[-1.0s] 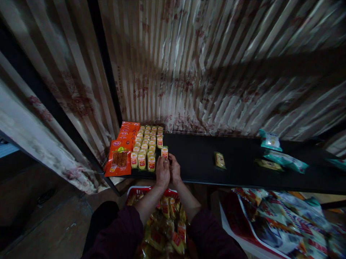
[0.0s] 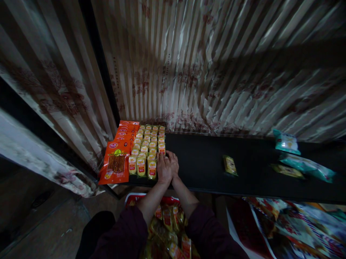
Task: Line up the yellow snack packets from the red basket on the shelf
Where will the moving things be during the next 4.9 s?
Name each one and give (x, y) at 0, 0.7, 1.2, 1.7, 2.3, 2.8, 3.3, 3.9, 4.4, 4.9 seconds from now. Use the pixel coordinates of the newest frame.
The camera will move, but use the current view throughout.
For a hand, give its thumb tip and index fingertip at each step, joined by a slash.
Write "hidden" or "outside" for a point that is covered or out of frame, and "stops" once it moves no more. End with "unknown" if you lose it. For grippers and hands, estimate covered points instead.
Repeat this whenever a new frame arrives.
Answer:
left hand: (176, 155)/(175, 150) (170, 159)/(168, 153) (167, 161)/(164, 152) (168, 162)/(167, 150) (167, 162)/(165, 150) (166, 165)/(164, 150) (166, 165)/(165, 150) (174, 183)/(177, 172) (171, 207)/(171, 190) (157, 246)/(161, 235)
right hand: (165, 158)/(164, 153) (165, 156)/(162, 150) (164, 155)/(164, 149) (174, 145)/(170, 142) (170, 134)/(165, 132) unknown

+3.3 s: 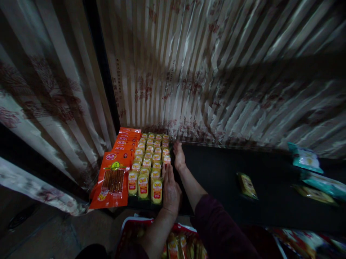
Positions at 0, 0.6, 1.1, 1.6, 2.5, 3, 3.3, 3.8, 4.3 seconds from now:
left hand: (172, 183)/(171, 165) (183, 208)/(186, 193) (180, 244)/(179, 219) outside unknown
right hand: (181, 143)/(176, 140) (186, 189)/(181, 181) (173, 232)/(166, 215) outside outside outside outside outside outside

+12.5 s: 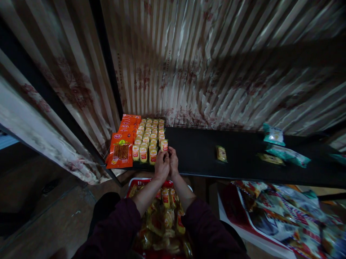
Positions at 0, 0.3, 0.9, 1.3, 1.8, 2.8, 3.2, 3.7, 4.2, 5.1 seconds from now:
yellow snack packet with red label: hidden hidden hidden hidden hidden hidden hidden hidden (154, 214) (154, 204)
left hand: (167, 157)/(170, 154) (168, 154)/(170, 153) (169, 154)/(168, 148) (168, 151)/(167, 145) (167, 153)/(162, 147) (168, 177)/(169, 169) (151, 216)/(153, 208) (151, 232)/(152, 215) (151, 218)/(152, 207) (150, 197)/(150, 191)
right hand: (166, 153)/(168, 148) (165, 152)/(166, 148) (166, 151)/(166, 147) (165, 147)/(165, 142) (163, 145)/(165, 141) (170, 168)/(168, 161) (163, 205)/(158, 197) (162, 219)/(157, 210) (164, 214)/(162, 209) (159, 216)/(159, 204)

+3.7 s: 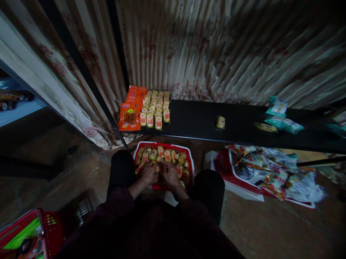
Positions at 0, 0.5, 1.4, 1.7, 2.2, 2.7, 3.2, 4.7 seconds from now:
yellow snack packet with red label: hidden (159, 163) (160, 154) (162, 155) (166, 151) (164, 151) (165, 148) (165, 146)
left hand: (157, 174)/(157, 165) (157, 165)/(158, 158) (157, 149)/(157, 147) (160, 151)/(160, 148) (163, 154)/(161, 150) (162, 153)/(161, 150) (163, 151)/(163, 149) (165, 149)/(164, 148)
right hand: (165, 167)/(162, 163) (167, 162)/(165, 161) (163, 161)/(163, 156) (165, 158)/(164, 154) (168, 155)/(169, 151) (169, 155)/(168, 150) stops

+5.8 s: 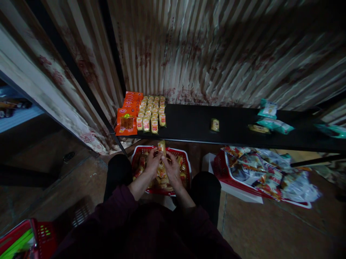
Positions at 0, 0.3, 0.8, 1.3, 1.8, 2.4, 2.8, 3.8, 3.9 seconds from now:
yellow snack packet with red label: (162, 148) (165, 148) (168, 146) (169, 141) (169, 130) (165, 124) stops
left hand: (163, 152)/(160, 149) (161, 152)/(162, 148) (163, 153)/(164, 149) (165, 148)/(166, 145) (166, 141)/(168, 134) (167, 133)/(167, 128) (166, 132)/(168, 128) (167, 133)/(165, 126) (167, 134)/(165, 127)
right hand: (164, 156)/(164, 152) (165, 155)/(165, 149) (170, 151)/(170, 147) (171, 146)/(171, 142) (170, 133)/(171, 130) (167, 127)/(166, 124) (166, 129)/(166, 126) (165, 126)/(167, 122) (165, 126)/(168, 122)

